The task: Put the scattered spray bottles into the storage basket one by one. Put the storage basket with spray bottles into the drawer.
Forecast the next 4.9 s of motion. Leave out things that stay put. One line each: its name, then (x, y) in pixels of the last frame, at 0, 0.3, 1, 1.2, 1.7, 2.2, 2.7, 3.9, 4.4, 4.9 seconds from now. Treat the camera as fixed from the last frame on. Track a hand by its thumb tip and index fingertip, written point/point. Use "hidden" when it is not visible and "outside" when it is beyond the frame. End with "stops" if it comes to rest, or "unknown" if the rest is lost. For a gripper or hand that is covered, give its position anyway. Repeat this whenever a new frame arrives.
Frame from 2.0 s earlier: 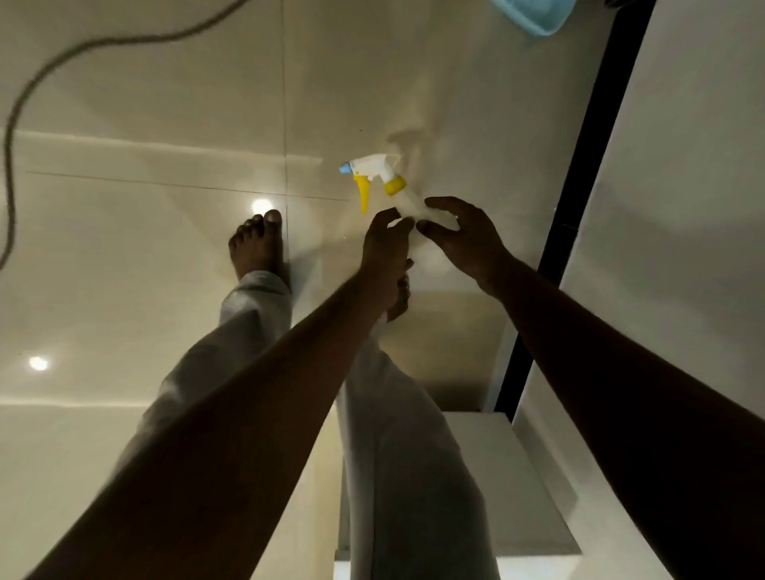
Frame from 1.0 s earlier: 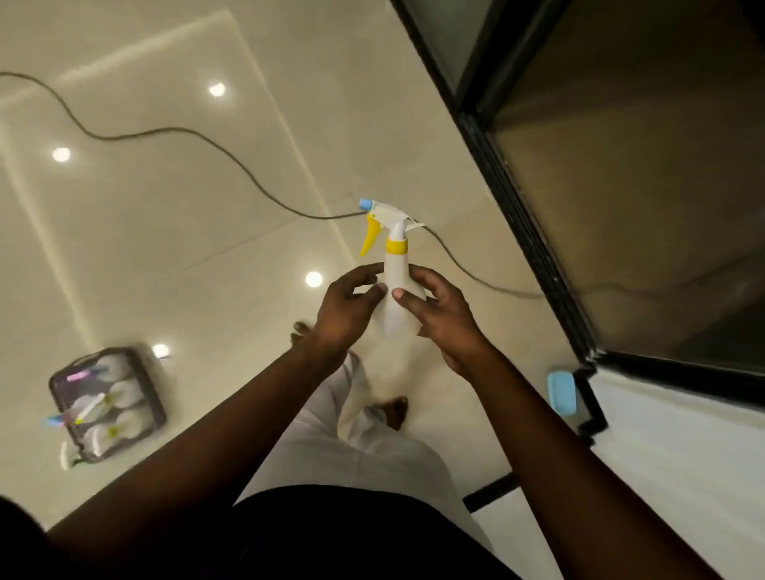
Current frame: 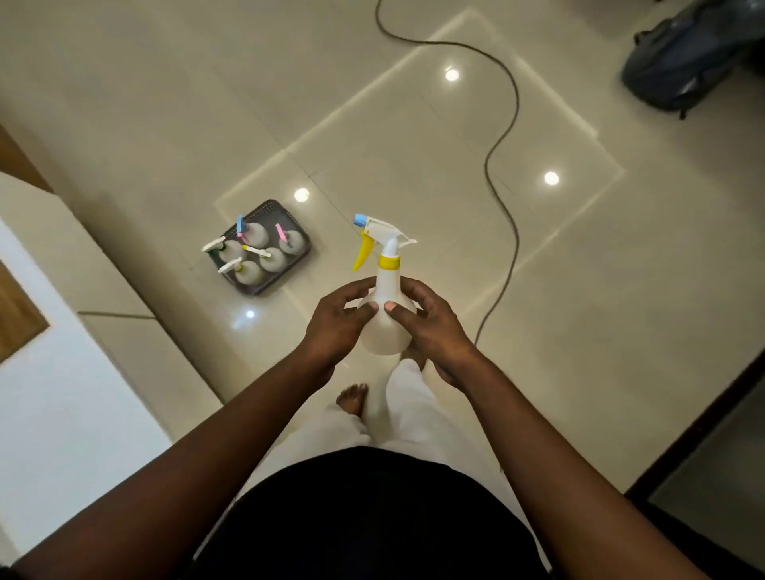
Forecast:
white spray bottle with yellow trigger and blue nozzle: (387, 294) (363, 247) (286, 166) (269, 152) (247, 164) (260, 207) (269, 217) (272, 219) (273, 219) (238, 216)
gray perforated storage basket: (259, 248) (259, 248) (259, 248) (259, 248) (259, 248) (259, 248) (259, 248) (259, 248) (258, 246) (234, 250)
left hand: (373, 304)/(383, 280) (352, 257)/(350, 235) (273, 180)/(269, 160) (259, 161)/(254, 145) (249, 168)/(234, 164) (257, 220)/(255, 217) (259, 221)/(259, 221) (231, 286)/(228, 282) (218, 269)/(224, 265) (196, 283)/(196, 276)
right hand: (390, 300)/(390, 279) (369, 248)/(362, 232) (277, 165)/(275, 155) (262, 149)/(262, 138) (251, 165)/(240, 151) (263, 205)/(254, 199) (271, 216)/(262, 211) (291, 221)/(290, 214) (292, 219)/(291, 221) (257, 208)/(250, 212)

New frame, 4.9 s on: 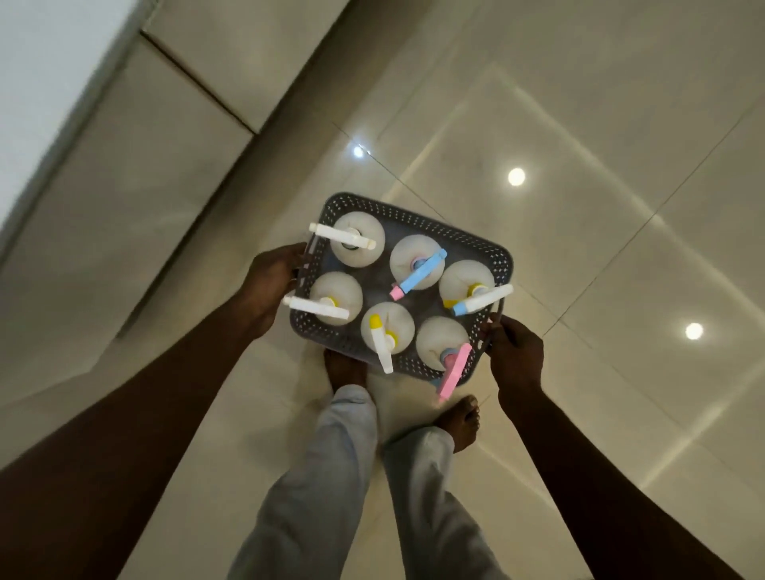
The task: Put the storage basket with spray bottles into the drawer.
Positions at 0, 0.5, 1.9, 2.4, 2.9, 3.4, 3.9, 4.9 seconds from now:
white spray bottle with yellow trigger and blue nozzle: (470, 288) (336, 223) outside outside stops
gray perforated storage basket: (400, 289) (234, 325) outside outside stops
white cabinet drawer: (114, 221) (114, 221) (114, 221) (114, 221) (114, 221) (175, 242) (161, 243) (217, 308)
left hand: (310, 257)/(328, 248) outside outside outside outside outside outside (50, 565)/(52, 556)
right hand: (492, 324)/(481, 319) (443, 265)/(401, 281) outside outside (96, 116)/(105, 108) (50, 105)/(87, 60) (90, 121)/(132, 58) (303, 211)/(326, 181)

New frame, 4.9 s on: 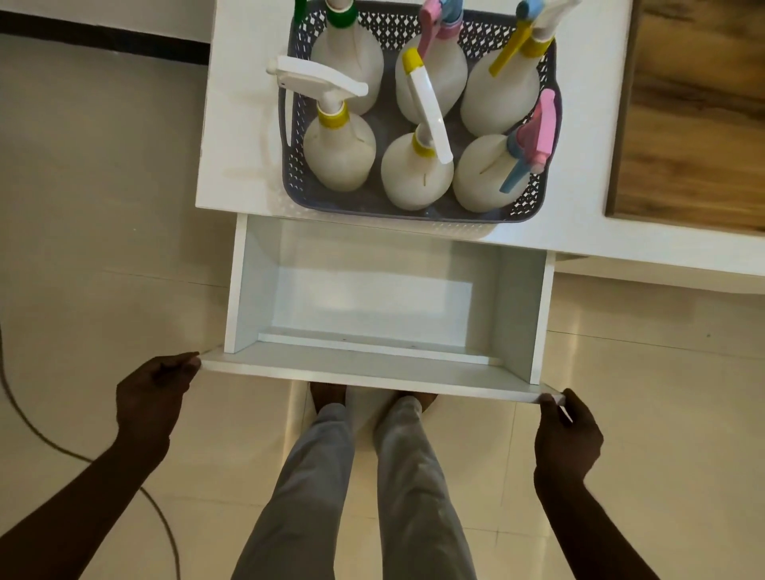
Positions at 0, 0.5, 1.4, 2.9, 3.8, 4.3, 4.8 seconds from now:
white spray bottle with yellow trigger and blue nozzle: (507, 83) (507, 83) (506, 83) (448, 315) (436, 309) stops
gray perforated storage basket: (417, 115) (417, 115) (415, 117) (385, 324) (383, 321) stops
white cabinet drawer: (385, 313) (380, 330) (381, 341) stops
left hand: (198, 365)/(194, 355) (193, 403)/(192, 392) (281, 118)/(294, 110) (295, 327)/(300, 314) (301, 332)/(311, 321) (216, 392)/(201, 363) (202, 426)/(188, 417)
right hand: (544, 393)/(561, 389) (541, 432)/(558, 425) (551, 135)/(543, 130) (471, 345)/(469, 332) (460, 340)/(460, 331) (519, 409)/(529, 387) (538, 437)/(535, 447)

